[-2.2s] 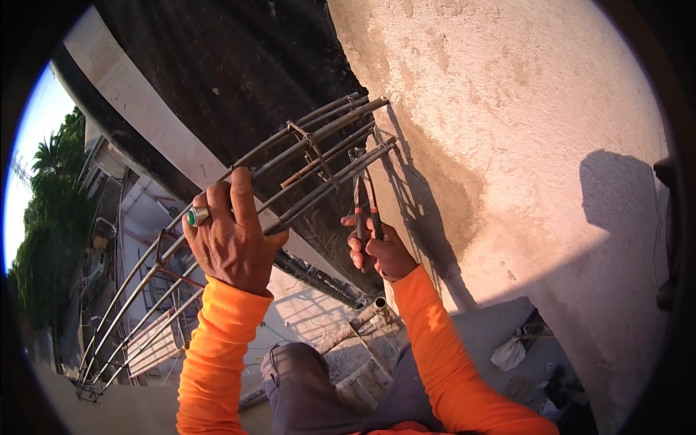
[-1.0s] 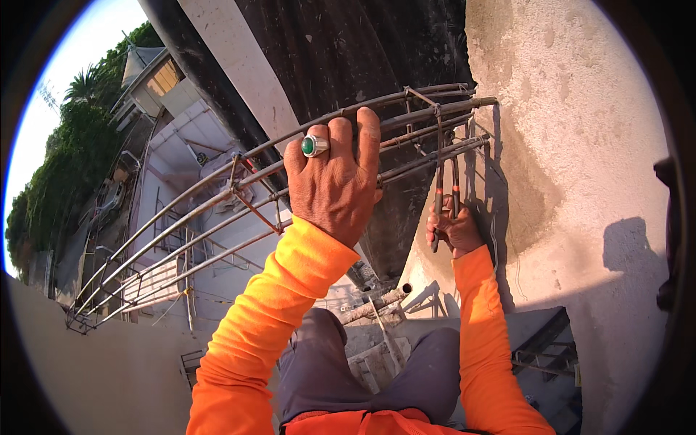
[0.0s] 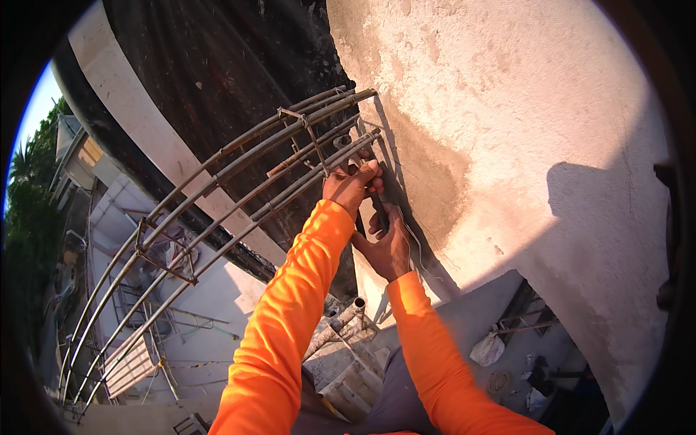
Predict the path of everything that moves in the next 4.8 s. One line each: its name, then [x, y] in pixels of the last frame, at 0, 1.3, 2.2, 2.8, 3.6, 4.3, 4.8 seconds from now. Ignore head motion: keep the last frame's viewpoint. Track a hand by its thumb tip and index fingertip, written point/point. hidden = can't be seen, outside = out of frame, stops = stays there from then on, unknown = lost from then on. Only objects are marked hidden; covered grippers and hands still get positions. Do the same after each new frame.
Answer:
steel pincers with orange and black handles: [368, 185] [350, 287] [361, 386] stops
thin tie wire: hidden [320, 266] [319, 312] [326, 257] [299, 136] [318, 159] [312, 160]
left hand: [374, 161]/[370, 160] [325, 269]/[320, 277] [293, 272]/[297, 274] [321, 236]/[318, 230] [286, 168]/[267, 138] [306, 171]/[306, 161] [292, 182]/[302, 164]
right hand: [351, 235]/[376, 209] [366, 316]/[369, 303] [339, 330]/[338, 327] [344, 276]/[334, 276] [343, 177]/[336, 165] [323, 169]/[321, 165] [312, 181]/[317, 176]

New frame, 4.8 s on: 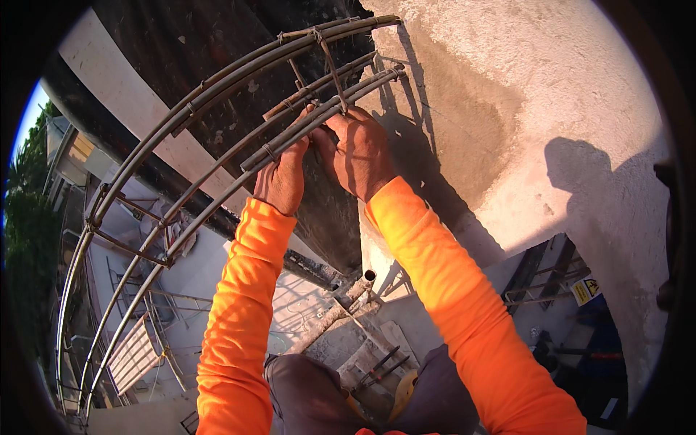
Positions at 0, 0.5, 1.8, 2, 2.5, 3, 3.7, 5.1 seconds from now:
steel pincers with orange and black handles: [376, 370] [376, 370] [363, 375] [351, 294] [347, 176] [349, 171] [347, 187] [335, 138]
thin tie wire: [315, 112] [307, 130] [322, 95] [322, 95] hidden hidden hidden hidden
left hand: [293, 131]/[304, 113] [313, 168]/[332, 162] [299, 247]/[293, 237] [280, 247]/[274, 239] [317, 255]/[313, 244] [322, 256]/[317, 246] [349, 140]/[352, 133] [342, 119]/[325, 132]
right hand: [317, 131]/[324, 126] [322, 110]/[326, 105] [386, 365]/[375, 360] [374, 310]/[371, 294] [338, 207]/[331, 182] [336, 192]/[324, 161] [337, 199]/[333, 195] [327, 200]/[349, 178]

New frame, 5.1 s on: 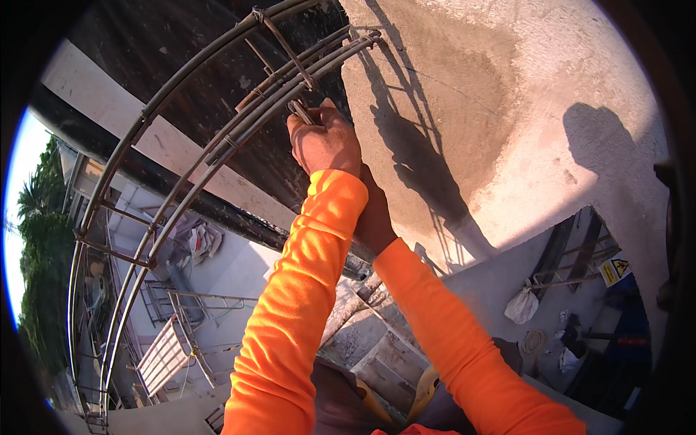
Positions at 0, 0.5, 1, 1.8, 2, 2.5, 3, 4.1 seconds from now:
steel pincers with orange and black handles: [309, 117] [328, 142] [332, 283] outside outside hidden hidden hidden
left hand: [330, 101]/[316, 117] [350, 135]/[329, 147] [340, 282]/[329, 266] outside outside unknown
right hand: [327, 188]/[348, 162] [326, 212]/[324, 205] [373, 308]/[380, 280] [422, 404]/[404, 353] [218, 330]/[161, 263] [174, 250]/[159, 221] [143, 265]/[121, 247] outside

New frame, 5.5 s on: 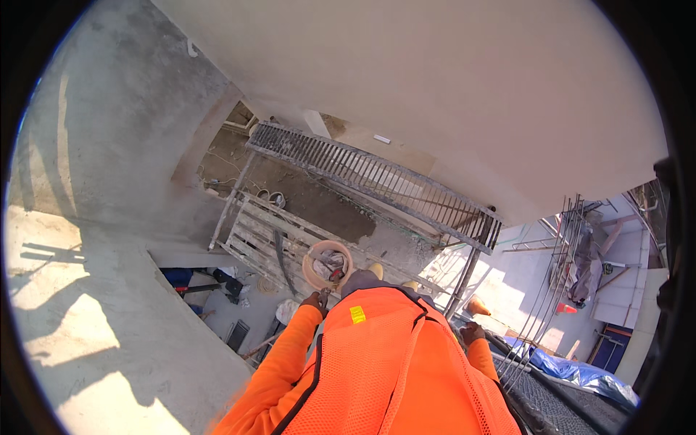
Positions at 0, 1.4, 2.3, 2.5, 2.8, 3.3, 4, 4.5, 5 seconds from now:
steel pincers with orange and black handles: [323, 296] hidden [541, 166] [547, 170] [523, 185] [504, 217] [476, 278] [477, 285] [434, 293]
short bent tie wire: hidden hidden hidden hidden hidden hidden [518, 259] [528, 269] [527, 244]
left hand: [327, 313]/[318, 300] [357, 225]/[363, 209] [542, 172]/[555, 170] [558, 180]/[562, 178] [536, 188]/[526, 185] [522, 223]/[513, 211] [536, 265]/[527, 264] [541, 262]/[533, 265] [527, 245]/[523, 242]
right hand: [458, 331]/[464, 326] [442, 351]/[448, 351] [517, 178]/[528, 185] [524, 166]/[531, 174] [508, 183]/[517, 193] [496, 211]/[496, 216] [455, 290]/[475, 285] [450, 304]/[466, 297] [413, 306]/[426, 302]

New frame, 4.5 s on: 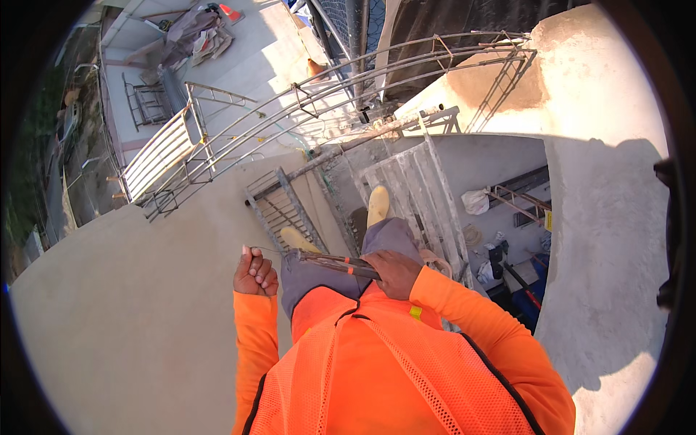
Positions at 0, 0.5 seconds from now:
steel pincers with orange and black handles: [339, 264] [380, 260]
short bent tie wire: [266, 250] [249, 254]
right hand: [381, 276]/[359, 260] [409, 274]/[394, 257]

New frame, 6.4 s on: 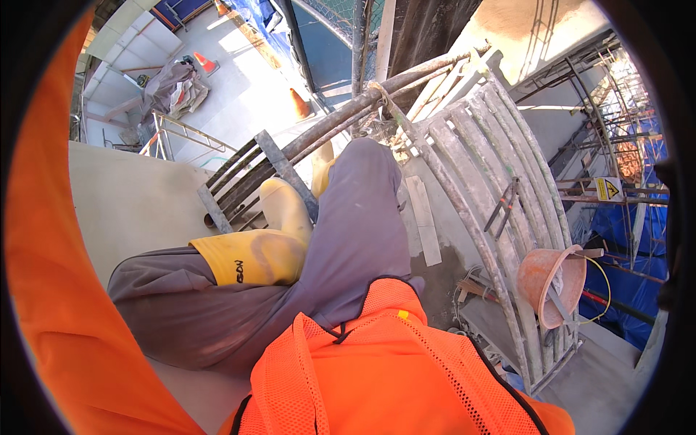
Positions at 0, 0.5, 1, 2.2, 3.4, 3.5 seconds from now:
right hand: [404, 304]/[410, 304] [398, 303]/[404, 301] [392, 303]/[398, 300] [272, 123]/[263, 120] [231, 97]/[225, 104] [231, 101]/[226, 108]

